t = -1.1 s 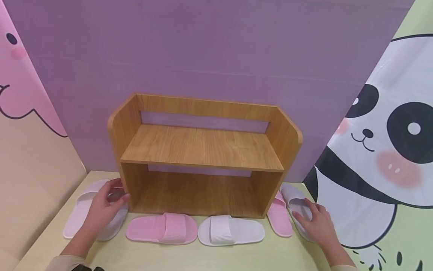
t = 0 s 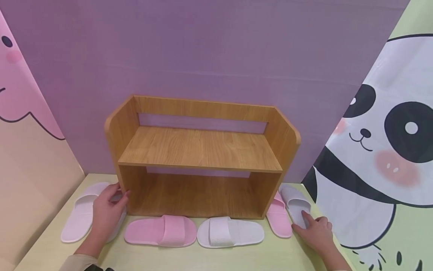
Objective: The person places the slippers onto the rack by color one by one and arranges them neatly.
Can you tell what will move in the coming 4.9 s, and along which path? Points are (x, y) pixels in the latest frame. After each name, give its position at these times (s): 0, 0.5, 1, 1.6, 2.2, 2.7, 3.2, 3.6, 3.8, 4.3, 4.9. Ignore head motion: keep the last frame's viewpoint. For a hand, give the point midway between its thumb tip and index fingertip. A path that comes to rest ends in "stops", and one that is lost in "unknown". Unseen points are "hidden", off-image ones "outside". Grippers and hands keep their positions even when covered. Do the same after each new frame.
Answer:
light gray slipper: (299, 209) (301, 210) (310, 194) (312, 177) (320, 161) (319, 152) (296, 148) (275, 147) (269, 148) (261, 151) (260, 151)
right hand: (303, 215) (306, 214) (313, 204) (313, 190) (318, 176) (318, 170) (299, 167) (283, 166) (277, 166) (269, 165) (265, 163)

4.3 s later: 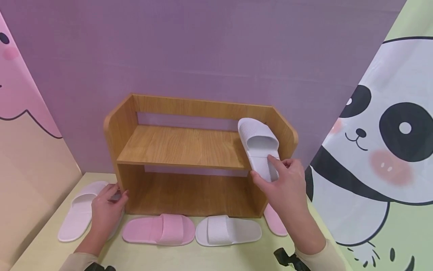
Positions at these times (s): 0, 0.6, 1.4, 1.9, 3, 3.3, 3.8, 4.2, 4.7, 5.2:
right hand: (267, 164) (263, 162) (264, 163) (265, 162) (269, 160) (273, 165) (287, 177) (285, 184) (278, 184) (278, 183)

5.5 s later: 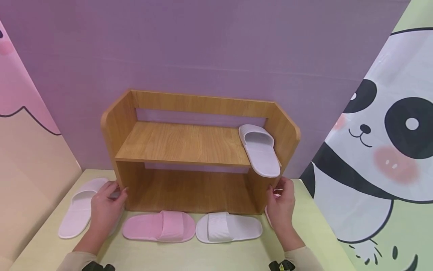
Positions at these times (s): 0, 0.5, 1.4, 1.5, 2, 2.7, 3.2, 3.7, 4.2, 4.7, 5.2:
light gray slipper: (119, 213) (119, 213) (119, 213) (119, 213) (112, 208) (109, 199) (95, 180) (83, 161) (73, 145) (82, 131) (134, 129)
left hand: (138, 184) (136, 190) (127, 213) (128, 213) (127, 213) (120, 205) (106, 190) (95, 174) (86, 160) (94, 148) (143, 144)

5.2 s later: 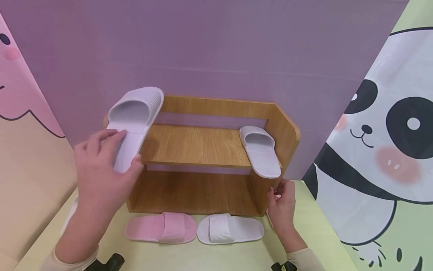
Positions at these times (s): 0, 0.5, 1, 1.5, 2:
light gray slipper: (132, 128) (186, 141) (209, 145) (220, 145) (225, 146)
left hand: (144, 145) (195, 155) (218, 156) (231, 155) (238, 153)

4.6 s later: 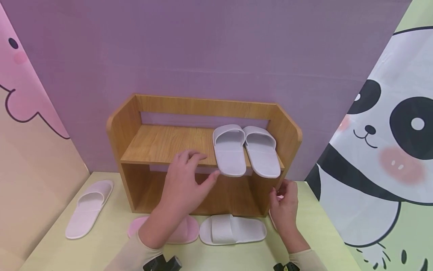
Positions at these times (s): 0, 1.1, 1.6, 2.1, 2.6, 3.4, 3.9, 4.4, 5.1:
pink slipper: (168, 231) (168, 231) (168, 231) (168, 231) (168, 231) (164, 228) (163, 229) (163, 222) (161, 204)
left hand: (221, 165) (188, 192) (183, 209) (173, 221) (165, 226) (162, 226) (161, 229) (161, 222) (158, 210)

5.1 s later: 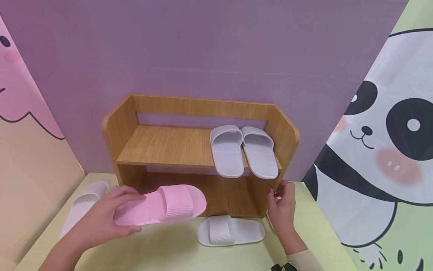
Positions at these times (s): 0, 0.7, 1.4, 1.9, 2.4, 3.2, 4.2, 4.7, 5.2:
pink slipper: (158, 206) (154, 179) (149, 148) (156, 145) (153, 144) stops
left hand: (154, 212) (150, 189) (152, 162) (159, 156) (160, 150) (161, 152) (144, 153) (124, 164) (133, 175)

